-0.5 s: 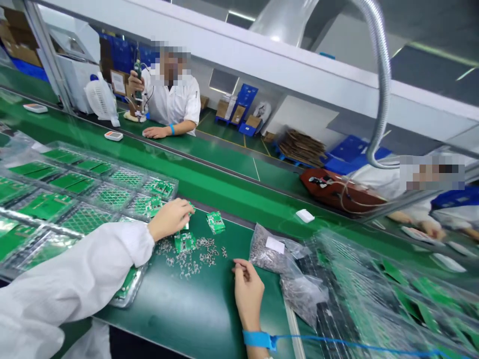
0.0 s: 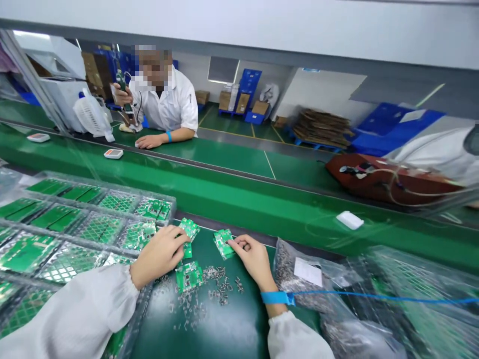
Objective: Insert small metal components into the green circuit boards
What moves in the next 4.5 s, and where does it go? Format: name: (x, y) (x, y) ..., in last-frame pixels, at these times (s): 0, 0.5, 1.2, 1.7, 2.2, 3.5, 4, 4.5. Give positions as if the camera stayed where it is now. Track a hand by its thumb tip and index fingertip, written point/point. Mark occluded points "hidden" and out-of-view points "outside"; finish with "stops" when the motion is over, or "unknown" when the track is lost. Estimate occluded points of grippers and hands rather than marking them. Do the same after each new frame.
small green circuit board: (225, 242) (241, 233) (225, 244) stops
small green circuit board: (189, 276) (189, 276) (190, 278) (193, 273) (193, 254) (206, 275) (203, 272) (205, 268)
left hand: (182, 243)/(190, 244) (182, 244)/(190, 244) (194, 274)/(198, 255) (196, 277)/(193, 265) (200, 255)/(196, 255) (214, 275)/(208, 261) (213, 276)/(206, 262) (210, 276)/(207, 265)
right hand: (229, 239)/(234, 244) (251, 232)/(245, 237) (239, 238)/(238, 241) (238, 263)/(235, 268) (208, 283)/(205, 281) unknown

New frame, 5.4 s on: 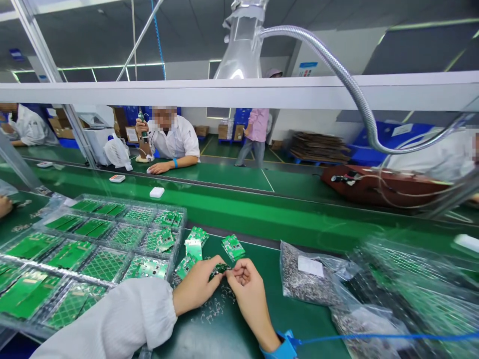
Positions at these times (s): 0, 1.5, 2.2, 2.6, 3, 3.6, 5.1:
small green circuit board: (220, 270) (256, 266) stops
small green circuit board: (185, 266) hidden hidden hidden (209, 263) hidden (213, 263)
left hand: (222, 274)/(229, 271) (197, 267)/(204, 256) (198, 265)/(207, 253) (197, 265)/(206, 256) (209, 266)/(215, 252) (211, 256)/(221, 252) (221, 272)/(227, 260)
right hand: (226, 268)/(234, 271) (224, 283)/(219, 281) (210, 301)/(206, 292) (211, 296)/(205, 297) (215, 286)/(206, 285) (217, 279)/(209, 273) (223, 272)/(216, 260)

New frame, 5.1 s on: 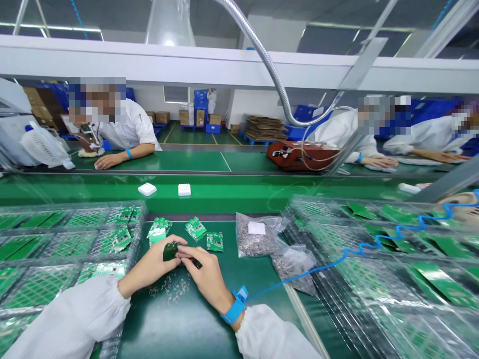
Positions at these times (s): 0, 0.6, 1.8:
left hand: (181, 257)/(187, 244) (178, 257)/(187, 246) (179, 250)/(181, 226)
right hand: (183, 257)/(175, 248) (184, 259)/(177, 246) (183, 254)/(186, 247)

